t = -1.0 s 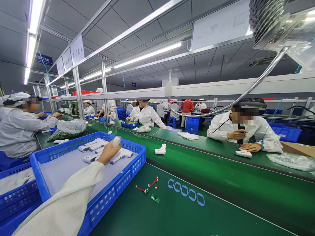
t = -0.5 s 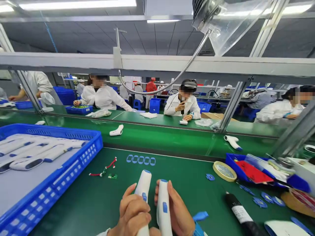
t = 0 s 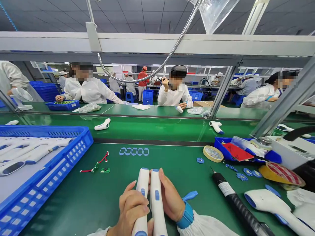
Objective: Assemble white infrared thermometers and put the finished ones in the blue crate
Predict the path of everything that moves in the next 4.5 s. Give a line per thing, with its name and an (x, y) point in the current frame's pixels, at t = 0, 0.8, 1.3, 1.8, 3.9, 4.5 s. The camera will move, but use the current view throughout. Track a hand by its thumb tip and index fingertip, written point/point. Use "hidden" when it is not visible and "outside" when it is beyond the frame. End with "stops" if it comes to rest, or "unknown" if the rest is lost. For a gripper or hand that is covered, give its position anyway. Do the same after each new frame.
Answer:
white infrared thermometer: (142, 200) (139, 202) (80, 180) (36, 164) hidden hidden
white infrared thermometer with blue trigger: (157, 199) (156, 199) (158, 205) (158, 209) hidden outside
left hand: (146, 209)/(145, 211) (143, 202)/(144, 200) unknown
right hand: (162, 167)/(149, 173) (160, 168)/(148, 173) (159, 171)/(148, 177) (159, 174)/(149, 179) unknown

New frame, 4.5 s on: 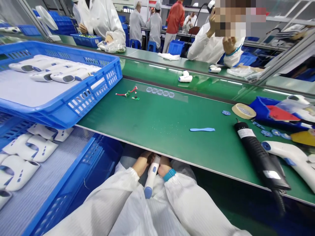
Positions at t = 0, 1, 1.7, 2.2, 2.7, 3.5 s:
white infrared thermometer with blue trigger: (153, 172) (172, 141) (177, 111) (173, 115) stops
black electric screwdriver: (258, 156) (258, 156) (253, 138) outside (251, 73) (226, 76)
blue battery cover: (148, 192) (189, 172) (182, 126) (186, 129) stops
left hand: (153, 148)/(155, 153) (184, 122)/(170, 124) (185, 90)/(180, 105) (179, 101)/(172, 101) (174, 102)/(170, 102) (174, 102)/(168, 103)
right hand: (152, 146)/(148, 147) (278, 163)/(266, 155) (268, 149)/(245, 141) outside (278, 68)/(230, 72) (245, 73)/(208, 81)

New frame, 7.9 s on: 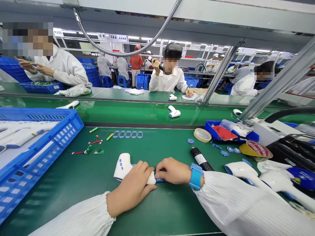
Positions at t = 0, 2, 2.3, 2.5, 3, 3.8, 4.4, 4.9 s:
white infrared thermometer with blue trigger: (130, 171) (118, 192) (108, 199) (101, 203) (91, 204) (123, 190) (131, 187) (132, 185)
white thermometer shell half: hidden hidden (121, 200) (114, 206) (128, 164) (118, 155) stops
blue plastic pry tool: (160, 180) (170, 160) stops
right hand: (157, 175)/(157, 180) (123, 217)/(121, 231) (142, 218)/(144, 209) (139, 219)/(140, 213) (146, 177)/(149, 167) (128, 201)/(139, 166) (137, 187)/(143, 164) (137, 185)/(143, 164)

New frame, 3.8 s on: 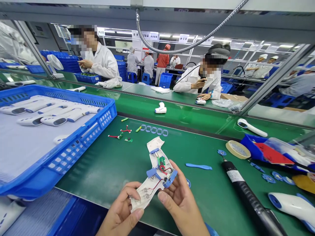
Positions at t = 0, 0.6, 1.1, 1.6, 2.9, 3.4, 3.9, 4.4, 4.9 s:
white infrared thermometer with blue trigger: (155, 180) (162, 179) (163, 178) (162, 179) (159, 185) (160, 188) (161, 188) (161, 188) (159, 184)
left hand: (141, 206)/(138, 201) (154, 212)/(151, 208) (156, 214)/(153, 209) (154, 217)/(152, 208) (153, 178)/(158, 173) (155, 183)/(161, 174) (155, 181)/(160, 173) (155, 186)/(160, 174) (154, 171)/(158, 169)
right hand: (163, 191)/(170, 162) (169, 181)/(173, 161) (169, 179)/(172, 161) (169, 182)/(170, 162) (168, 190)/(164, 178) (171, 196)/(166, 181) (172, 194)/(169, 182) (173, 190)/(166, 178) (174, 190)/(168, 179)

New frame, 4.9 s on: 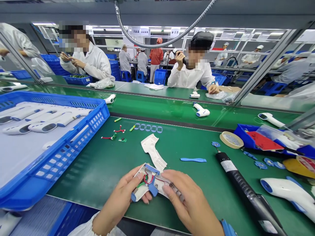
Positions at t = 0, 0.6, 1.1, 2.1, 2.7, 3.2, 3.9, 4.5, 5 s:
white infrared thermometer with blue trigger: (152, 182) (152, 181) (150, 172) (146, 152) (152, 146) stops
left hand: (146, 169)/(151, 167) (153, 180)/(151, 171) (150, 171)/(151, 166) (145, 150)/(147, 142) (143, 148)/(148, 141) (144, 146)/(149, 145) (144, 146)/(149, 138) (145, 144)/(150, 143) (144, 143)/(149, 145)
right hand: (166, 187)/(161, 176) (163, 191)/(156, 181) (160, 183)/(153, 173) (155, 158)/(150, 152) (160, 154)/(157, 149) (160, 154)/(158, 149) (162, 154)/(159, 147) (160, 154)/(158, 149) (159, 155)/(158, 150)

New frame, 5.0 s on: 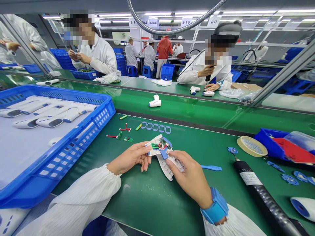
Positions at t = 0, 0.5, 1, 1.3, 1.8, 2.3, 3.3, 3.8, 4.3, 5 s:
white infrared thermometer with blue trigger: (162, 149) (161, 147) (159, 146) (156, 149) (156, 149) (150, 140) (137, 129) (138, 129) stops
white thermometer shell half: (164, 167) (164, 167) (164, 167) (164, 167) (164, 167) (164, 167) (153, 155) stops
left hand: (153, 146)/(157, 148) (149, 143)/(155, 143) (152, 148)/(154, 137) (152, 147)/(152, 148) (152, 146)/(153, 151) (142, 139)/(144, 145) (141, 137)/(141, 134) (144, 138)/(142, 130) (144, 138)/(143, 130) (145, 139)/(144, 130)
right hand: (169, 160)/(167, 155) (172, 160)/(170, 150) (171, 162)/(168, 150) (168, 165)/(166, 151) (168, 164)/(164, 152) (175, 156)/(177, 142) (160, 175)/(161, 170) (159, 174)/(159, 169) (159, 174)/(159, 168) (158, 174)/(158, 165)

